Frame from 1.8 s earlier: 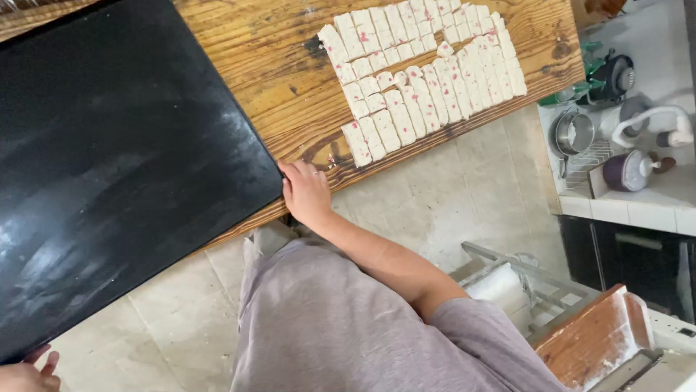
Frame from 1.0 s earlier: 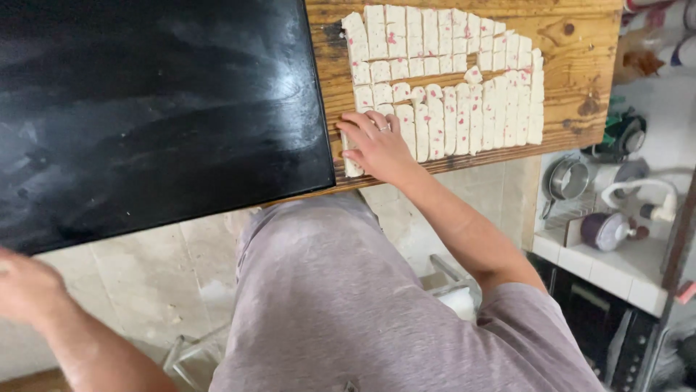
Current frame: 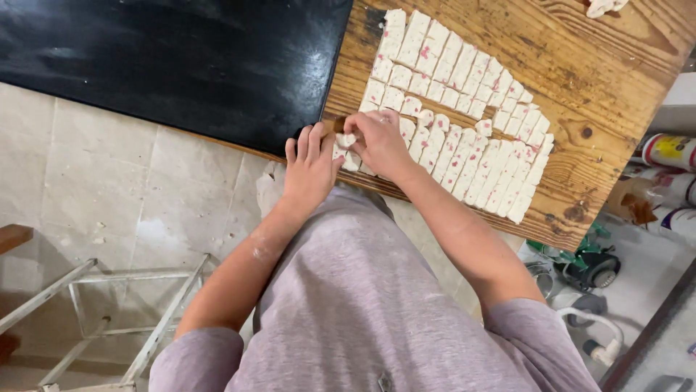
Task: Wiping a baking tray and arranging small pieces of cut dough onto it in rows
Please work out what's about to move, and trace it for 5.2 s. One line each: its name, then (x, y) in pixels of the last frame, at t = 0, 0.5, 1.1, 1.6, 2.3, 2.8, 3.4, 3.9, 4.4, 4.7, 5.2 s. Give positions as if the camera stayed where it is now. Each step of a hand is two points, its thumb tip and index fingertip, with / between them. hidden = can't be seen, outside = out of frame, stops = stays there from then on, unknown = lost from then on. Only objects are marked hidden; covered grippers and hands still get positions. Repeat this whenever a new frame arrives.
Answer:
small dough piece: (319, 156) (302, 152) (284, 171) (299, 148) stops
small dough piece: (328, 142) (316, 140) (290, 155) (298, 126) stops
small dough piece: (346, 140) (338, 121) (319, 116) (303, 111) (306, 102) stops
small dough piece: hidden hidden hidden hidden hidden (370, 112) (302, 92) (307, 76) stops
small dough piece: hidden hidden hidden hidden hidden (383, 86) (302, 71) (319, 50) stops
small dough piece: hidden hidden hidden hidden hidden hidden hidden hidden hidden (334, 121) (319, 51)
small dough piece: hidden hidden hidden hidden hidden hidden hidden hidden (369, 150) (360, 73) (320, 12)
left hand: (345, 156)/(331, 134) (319, 146)/(321, 137) (286, 166)/(280, 151) (287, 144)/(276, 124) (362, 130)/(347, 95) (371, 115)/(360, 100) (299, 95)/(286, 80) (330, 133)/(330, 120) (350, 169)/(353, 147) (331, 123)/(328, 107) (315, 50)/(305, 36)
right hand: (344, 146)/(348, 131) (337, 122)/(341, 107) (281, 150)/(282, 140) (290, 108)/(291, 100) (373, 89)/(362, 78) (374, 89)/(377, 74) (290, 87)/(293, 76) (347, 103)/(352, 69) (364, 152)/(364, 138) (354, 74)/(360, 59) (308, 24)/(309, 23)

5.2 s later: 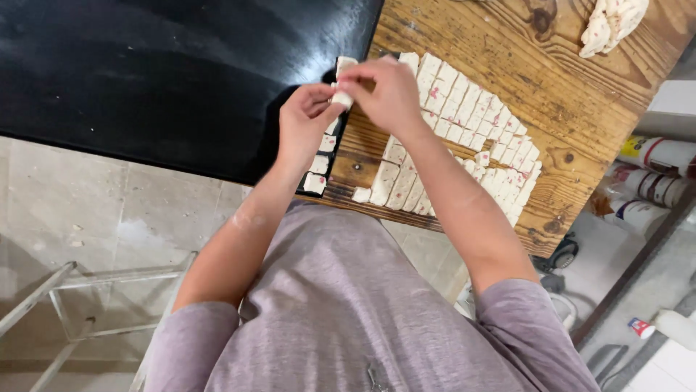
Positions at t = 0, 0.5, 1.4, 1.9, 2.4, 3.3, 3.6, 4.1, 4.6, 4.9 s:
small dough piece: (341, 99) (346, 67) stops
small dough piece: (347, 66) (348, 44) stops
small dough piece: hidden hidden (413, 77) (356, 17) stops
small dough piece: hidden hidden (399, 82) (343, 59) outside outside stops
small dough piece: hidden hidden (382, 90) (331, 72) (346, 30) outside stops
small dough piece: hidden hidden hidden hidden hidden hidden hidden (436, 82) (394, 133) (285, 171)
small dough piece: hidden hidden hidden hidden hidden hidden hidden hidden (328, 144) (253, 209)
small dough piece: hidden hidden hidden hidden hidden hidden hidden hidden (322, 128) (246, 193)
left hand: (343, 106)/(334, 93) (341, 103)/(347, 87) (404, 98)/(392, 66) (335, 69)/(334, 50) (347, 29)/(340, 17) (349, 47)/(351, 39) (396, 127)/(401, 106) (421, 102)/(416, 83) (326, 147)/(327, 123) (253, 207)/(248, 181)
right hand: (338, 82)/(337, 78) (406, 21)/(402, 11) (418, 71)/(409, 61) (361, 0)/outside outside outside (427, 78)/(434, 43) (436, 88)/(436, 75) (393, 138)/(397, 123) (287, 175)/(288, 167)

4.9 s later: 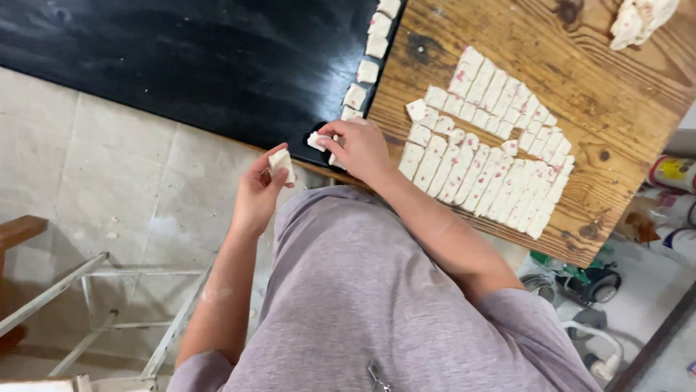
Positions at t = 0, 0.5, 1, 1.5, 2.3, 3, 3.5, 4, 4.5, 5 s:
small dough piece: (285, 174) (312, 169) (318, 151) (325, 132) stops
small dough piece: (280, 160) (317, 151) (321, 131) (332, 109) stops
small dough piece: hidden hidden hidden hidden (432, 111) (446, 107) (337, 84) stops
small dough piece: hidden hidden hidden hidden hidden (417, 109) (304, 105) (348, 54) stops
small dough piece: hidden hidden hidden hidden hidden (416, 135) (310, 137) (325, 91) (355, 32) (360, 31)
left hand: (285, 171)/(283, 145) (317, 171)/(302, 153) (316, 145)/(305, 121) (342, 154)/(344, 143) (435, 120)/(429, 76) (419, 133)/(413, 102) (306, 128)/(297, 97) (328, 83)/(315, 76) (319, 56)/(315, 42) (389, 96)/(393, 89)
right hand: (319, 141)/(321, 134) (315, 135)/(316, 133) (319, 131)/(321, 120) (432, 99)/(441, 76) (428, 124)/(430, 108) (437, 111)/(437, 93) (329, 79)/(332, 64) (342, 47)/(349, 39) (354, 12)/(358, 13) (471, 64)/(484, 36)

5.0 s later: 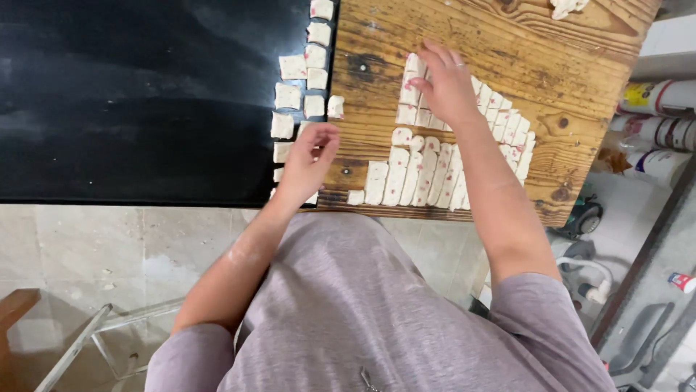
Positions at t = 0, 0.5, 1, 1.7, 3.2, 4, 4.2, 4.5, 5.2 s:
small dough piece: (414, 63) (422, 85) (385, 63) (290, 45) stops
small dough piece: hidden hidden (367, 93) (294, 13) (288, 22) stops
small dough piece: hidden hidden (363, 109) (273, 65) outside hidden hidden hidden hidden
small dough piece: hidden hidden hidden hidden hidden (371, 186) (373, 194) (393, 189) (260, 198)
small dough piece: hidden hidden hidden hidden hidden hidden hidden (381, 193) (230, 213)
small dough piece: hidden hidden hidden hidden hidden hidden hidden (373, 200) (225, 227)
left hand: (335, 141)/(338, 133) (413, 110)/(408, 84) (363, 96)/(360, 83) (277, 65)/(263, 54) (233, 109)/(234, 100) (357, 193)/(360, 166) (373, 212)/(369, 183) (379, 217)/(378, 183) (232, 233)/(226, 215)
right hand: (412, 81)/(418, 50) (418, 93)/(421, 81) (382, 60)/(377, 48) (284, 11)/(288, 2) outside (366, 199)/(373, 175) (372, 203)/(378, 184) (387, 197)/(388, 180) (255, 204)/(258, 194)

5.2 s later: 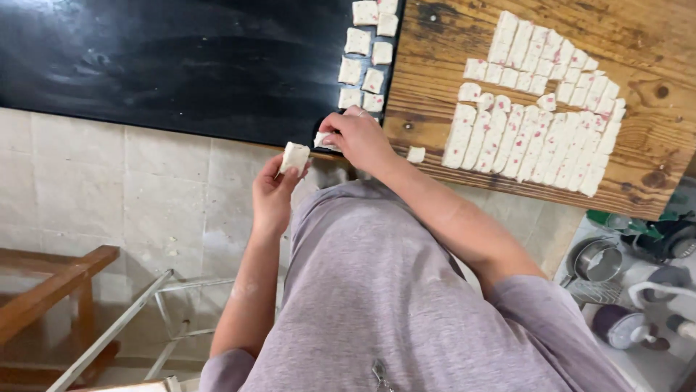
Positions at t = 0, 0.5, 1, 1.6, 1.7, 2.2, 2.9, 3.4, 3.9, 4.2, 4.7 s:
small dough piece: (297, 152) (305, 135) (308, 128) (324, 115) stops
small dough piece: (291, 166) (296, 148) (302, 134) (325, 92) stops
small dough piece: hidden hidden hidden hidden hidden (483, 78) (352, 48) (334, 45) stops
small dough piece: hidden hidden hidden hidden hidden hidden hidden hidden hidden (507, 66) (380, 38)
small dough piece: hidden hidden hidden hidden hidden hidden hidden hidden (501, 53) (521, 51) (404, 39)
small dough piece: hidden hidden hidden hidden hidden hidden hidden hidden (517, 41) (544, 39) (420, 23)
left hand: (298, 168)/(294, 151) (300, 150)/(295, 132) (306, 139)/(297, 125) (297, 133)/(292, 118) (304, 128)/(301, 114) (473, 109)/(468, 85) (329, 72)/(321, 64) (352, 54)/(338, 44) (508, 79)/(497, 44) (503, 68)/(513, 44) (403, 38)/(393, 25)
right hand: (323, 139)/(327, 130) (307, 127)/(306, 116) (304, 117)/(303, 110) (341, 77)/(319, 60) (361, 69)/(349, 48) (479, 86)/(488, 69) (356, 43)/(352, 35) outside (519, 50)/(512, 41) (525, 50)/(534, 29) (419, 24)/(416, 11)

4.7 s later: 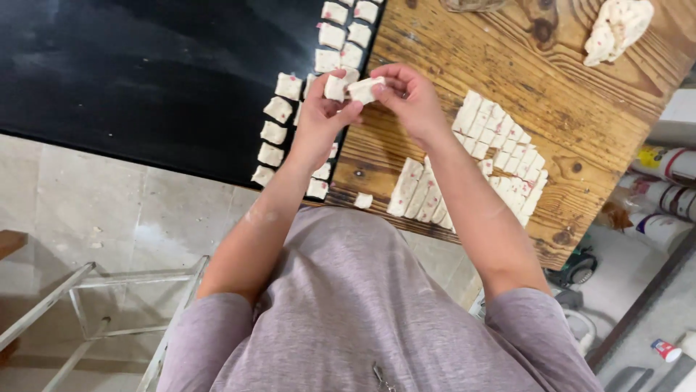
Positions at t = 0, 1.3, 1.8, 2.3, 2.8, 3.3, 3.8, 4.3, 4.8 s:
small dough piece: (335, 88) (295, 65) stops
small dough piece: (359, 93) (300, 43) stops
small dough piece: (374, 86) (291, 22) (302, 12) stops
small dough piece: hidden hidden hidden (416, 181) (431, 177) (338, 22) outside stops
small dough piece: hidden hidden hidden hidden (410, 200) (311, 129) (264, 53) outside hidden
small dough piece: hidden hidden hidden hidden hidden (307, 150) (270, 91) (236, 105) (250, 131)
small dough piece: hidden hidden hidden hidden hidden (305, 168) (270, 109) (223, 119) (230, 163)
left hand: (355, 102)/(346, 85) (265, 52)/(238, 28) (290, 119)/(294, 107) (401, 205)/(401, 167) (406, 209)/(411, 174) (310, 140)/(306, 146) (277, 81)/(273, 72) (227, 111)/(224, 91) (238, 168)/(229, 160)
right hand: (371, 90)/(370, 77) (285, 27)/(284, 14) (402, 73)/(405, 56) (407, 189)/(417, 178) (430, 183)/(432, 165) (346, 22)/(344, 3) (282, 51)/(283, 38) (268, 10)/outside (248, 141)/(246, 122)

